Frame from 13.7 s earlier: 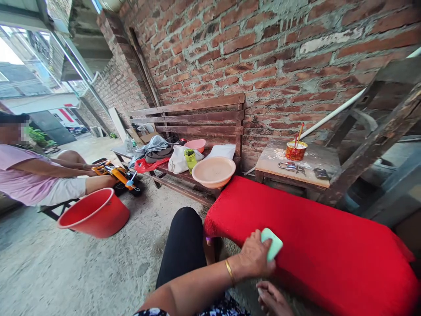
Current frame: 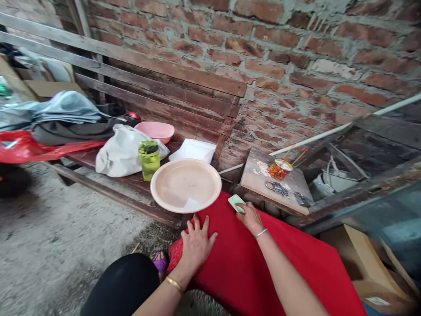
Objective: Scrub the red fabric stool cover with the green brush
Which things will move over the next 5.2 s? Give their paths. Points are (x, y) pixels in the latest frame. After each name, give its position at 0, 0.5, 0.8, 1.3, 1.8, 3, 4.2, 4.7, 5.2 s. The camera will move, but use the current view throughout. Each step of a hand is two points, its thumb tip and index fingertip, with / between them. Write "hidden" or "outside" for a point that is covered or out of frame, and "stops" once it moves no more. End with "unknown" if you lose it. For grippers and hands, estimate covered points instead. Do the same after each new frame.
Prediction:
light green scrub brush: (237, 205) (355, 269) (274, 225) (290, 237) (299, 238) (351, 273) (305, 248) (286, 234) (347, 288)
right hand: (239, 214)/(236, 205) (345, 264)/(343, 264) (271, 231)/(273, 226) (287, 242)/(287, 236) (283, 234)/(286, 231) (341, 269)/(337, 268) (299, 251)/(302, 248) (281, 240)/(283, 235) (335, 287)/(336, 285)

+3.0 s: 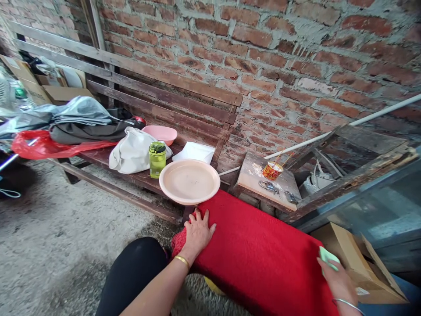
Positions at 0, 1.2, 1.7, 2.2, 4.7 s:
light green scrub brush: (330, 259) (292, 238) (276, 227) (324, 269) outside
right hand: (321, 255)/(319, 256) (286, 240)/(290, 239) (271, 232)/(273, 228) (315, 269)/(316, 268) outside

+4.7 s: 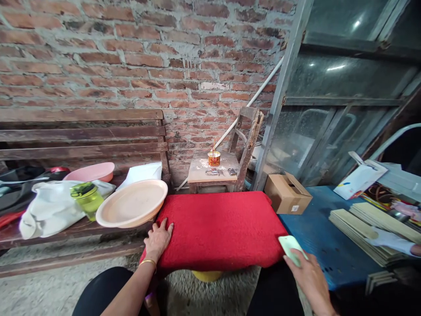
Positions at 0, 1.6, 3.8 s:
light green scrub brush: (292, 250) (300, 263) (266, 238)
right hand: (289, 256)/(289, 251) (293, 268)/(296, 264) (262, 245)/(266, 240)

